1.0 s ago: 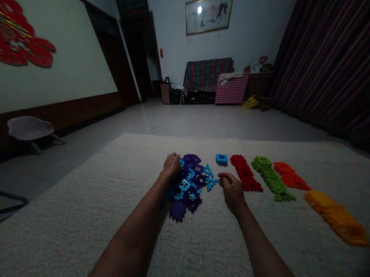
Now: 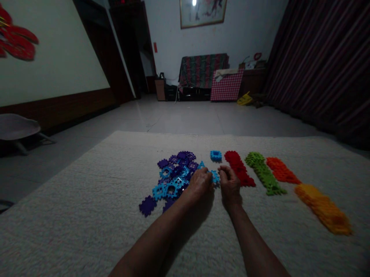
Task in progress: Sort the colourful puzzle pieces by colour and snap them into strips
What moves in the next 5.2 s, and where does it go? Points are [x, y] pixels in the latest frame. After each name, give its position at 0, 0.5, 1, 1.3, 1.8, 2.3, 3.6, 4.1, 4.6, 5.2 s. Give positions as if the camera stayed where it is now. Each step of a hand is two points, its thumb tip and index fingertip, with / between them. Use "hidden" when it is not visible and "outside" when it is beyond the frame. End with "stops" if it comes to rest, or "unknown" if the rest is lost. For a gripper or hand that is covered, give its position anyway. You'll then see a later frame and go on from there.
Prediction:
light blue arch window piece: [165, 173] [165, 173] [165, 173] [165, 173] [165, 173] [165, 173] [165, 173] [165, 173] [165, 173] [149, 183]
light blue square puzzle piece: [183, 172] [186, 171] [186, 172] [186, 172] [193, 168] [215, 185] [215, 185] [215, 185] [215, 185] hidden
left hand: [211, 183]/[211, 178] [180, 172]/[182, 174] [184, 175]/[182, 169] [184, 176]/[183, 164] [189, 169]/[194, 164] [207, 171]/[206, 162] [184, 166]/[184, 165] [184, 162]/[185, 164] [210, 174]/[211, 174] [156, 177]/[158, 174]
right hand: [221, 171]/[219, 168] [217, 171]/[216, 169] [216, 172]/[215, 170] [216, 172]/[214, 170] [221, 170]/[220, 167] [222, 169]/[222, 166] [220, 169]/[219, 168] [220, 169]/[219, 168] [222, 169]/[220, 166] [217, 182]/[216, 176]

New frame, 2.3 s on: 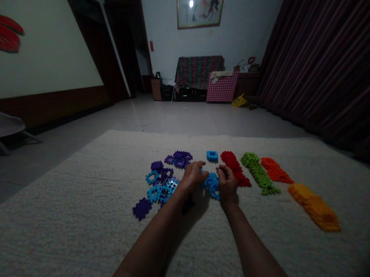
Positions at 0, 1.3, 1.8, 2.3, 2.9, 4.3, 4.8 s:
light blue arch window piece: [153, 178] [153, 178] [153, 178] [153, 178] [144, 185] hidden hidden
left hand: [204, 172]/[203, 162] [181, 166]/[181, 166] [181, 162]/[181, 164] [206, 175]/[208, 174] [151, 178]/[153, 175] [194, 184]/[193, 175] [180, 172]/[181, 164]
right hand: [219, 169]/[218, 166] [217, 169]/[215, 168] [217, 169]/[215, 168] [219, 169]/[217, 167] [214, 183]/[213, 176] [208, 189]/[208, 182] [204, 192]/[207, 179]

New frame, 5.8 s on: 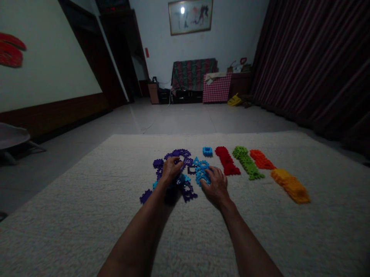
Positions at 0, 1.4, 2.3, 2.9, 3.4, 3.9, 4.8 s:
light blue four-pane window piece: [159, 186] [159, 186] hidden hidden [162, 185] [166, 178] hidden
light blue arch window piece: hidden hidden hidden hidden [168, 187] [168, 179] hidden
left hand: [181, 163]/[180, 159] [187, 163]/[189, 159] [174, 172]/[173, 165] [167, 178]/[168, 170] [162, 185]/[163, 176] [167, 174]/[169, 165] [191, 193]/[191, 182]
right hand: [203, 179]/[204, 171] [206, 174]/[206, 169] [208, 173]/[208, 169] [208, 172]/[208, 169] stops

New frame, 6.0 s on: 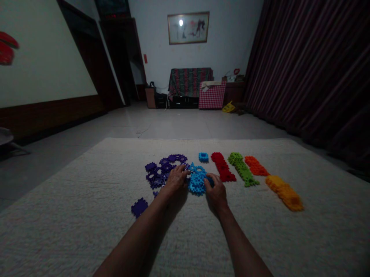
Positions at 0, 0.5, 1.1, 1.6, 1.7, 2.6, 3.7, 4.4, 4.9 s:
light blue square frame piece: hidden hidden hidden hidden hidden hidden [197, 174] [201, 168] [203, 169]
left hand: [185, 180]/[190, 173] [184, 173]/[187, 176] [174, 167]/[178, 166] [187, 173]/[193, 169] [187, 172]/[193, 169] [192, 173]/[197, 168] [187, 169]/[192, 164] stops
right hand: [205, 179]/[205, 176] [205, 179]/[204, 176] [205, 179]/[204, 177] [207, 179]/[206, 175] [207, 180]/[206, 175] [201, 174]/[200, 171] [195, 179]/[199, 175] [202, 167]/[199, 166] [208, 173]/[201, 165]

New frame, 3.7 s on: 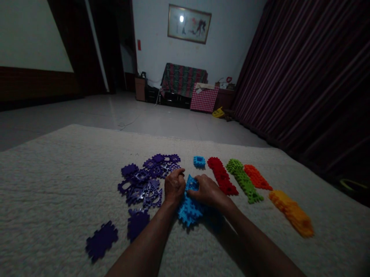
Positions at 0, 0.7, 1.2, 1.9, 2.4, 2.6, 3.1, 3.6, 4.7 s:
light blue square frame piece: [193, 185] [198, 176] [200, 177] [199, 161] stops
light blue open frame piece: hidden [215, 226] [215, 226] [215, 226] [215, 226] [215, 226] [219, 230] [215, 242] [215, 242]
light blue arch window piece: hidden hidden hidden hidden hidden hidden [206, 204] [207, 200] [201, 164]
right hand: [190, 191]/[194, 185] [199, 175]/[195, 173] [204, 183]/[196, 172] [204, 168]/[198, 159] [202, 169]/[196, 163] [200, 184]/[196, 180] [209, 203]/[204, 197] [211, 196]/[205, 196] [203, 165]/[201, 161]

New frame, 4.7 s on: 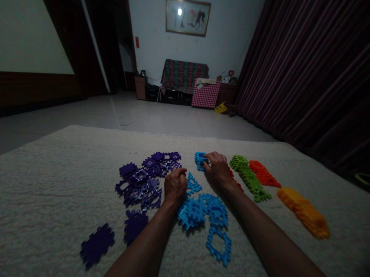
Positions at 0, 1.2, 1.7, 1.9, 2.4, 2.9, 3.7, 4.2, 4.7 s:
light blue arch window piece: hidden [203, 196] [203, 183] [205, 181] [203, 166] stops
left hand: [181, 176]/[188, 171] [181, 175]/[187, 170] [181, 175]/[187, 170] [181, 175]/[187, 170] [181, 175]/[188, 170] [181, 175]/[187, 170] [175, 173]/[180, 166] stops
right hand: [205, 162]/[203, 158] [200, 210]/[194, 189] [205, 183]/[204, 175] [211, 188]/[200, 176] [204, 175]/[202, 162] [204, 171]/[203, 161] [202, 194]/[196, 187] [196, 232]/[182, 206] [194, 221]/[186, 213]

